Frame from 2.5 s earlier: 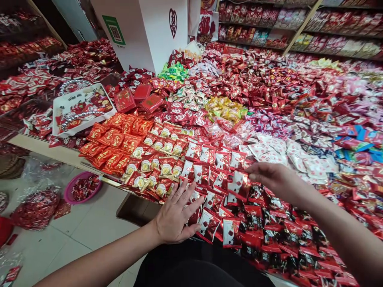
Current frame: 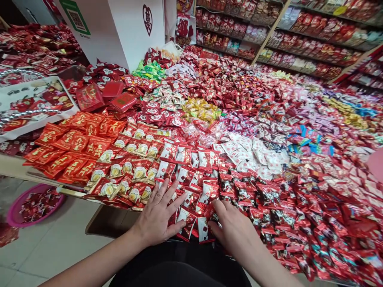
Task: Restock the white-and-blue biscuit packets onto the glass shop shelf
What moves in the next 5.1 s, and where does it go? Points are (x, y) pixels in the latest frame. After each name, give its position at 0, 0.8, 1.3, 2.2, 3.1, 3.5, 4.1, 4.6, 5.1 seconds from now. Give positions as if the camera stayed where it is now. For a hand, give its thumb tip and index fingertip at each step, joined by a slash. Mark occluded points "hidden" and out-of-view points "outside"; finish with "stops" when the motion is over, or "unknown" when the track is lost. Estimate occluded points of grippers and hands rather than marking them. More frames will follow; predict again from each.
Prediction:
red-and-white snack packet: hidden hidden hidden hidden (217, 199) (226, 188) (207, 154) (210, 167) (210, 167)
left hand: (182, 220)/(187, 195) (183, 224)/(187, 195) (186, 227)/(192, 198) (166, 234)/(167, 203) (175, 230)/(181, 204) (173, 230)/(181, 205) (172, 228)/(180, 204) (174, 230)/(181, 203) (180, 230)/(178, 214)
right hand: (214, 220)/(211, 211) (215, 230)/(211, 215) (204, 234)/(206, 216) (188, 228)/(188, 213) (227, 207)/(230, 204) (235, 188)/(235, 184) (200, 152)/(200, 151) (197, 196)/(201, 202) (191, 215)/(187, 217)

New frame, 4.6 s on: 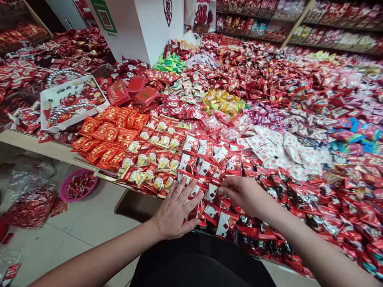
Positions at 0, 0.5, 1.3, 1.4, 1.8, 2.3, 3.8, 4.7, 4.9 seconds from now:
red-and-white snack packet: (191, 143) (191, 143) (191, 143) (191, 143) (191, 143) (191, 143) (203, 133) hidden hidden
left hand: (197, 218)/(204, 194) (202, 219)/(200, 204) (211, 226)/(215, 196) (213, 229)/(216, 196) (208, 222)/(216, 205) (210, 223)/(219, 203) (212, 136)/(205, 119) (228, 148)/(226, 138) (226, 149)/(222, 140)
right hand: (221, 188)/(225, 195) (215, 207)/(210, 208) (243, 189)/(244, 194) (255, 190)/(256, 193) (239, 232)/(236, 222) (241, 227)/(239, 224) (235, 146)/(244, 156) (232, 143)/(241, 151) (228, 148)/(235, 157)

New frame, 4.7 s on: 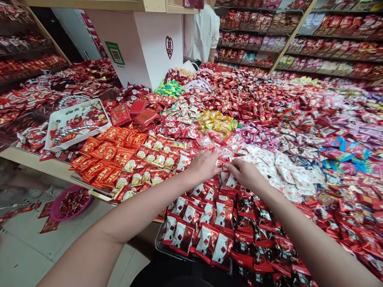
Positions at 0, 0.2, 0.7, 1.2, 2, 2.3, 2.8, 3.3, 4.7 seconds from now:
left hand: (222, 169)/(220, 158) (220, 170)/(216, 160) (219, 176)/(218, 164) (192, 181)/(203, 173) (177, 244)/(186, 218) (174, 233)/(182, 210) (170, 234)/(179, 212) (168, 236)/(167, 219) (179, 252)/(182, 217)
right hand: (225, 164)/(234, 172) (221, 170)/(229, 178) (228, 177)/(227, 178) (228, 200)/(227, 198) (186, 248)/(180, 226) (190, 247)/(184, 226) (191, 248)/(190, 223) (183, 225)/(183, 205) (184, 247)/(185, 224)

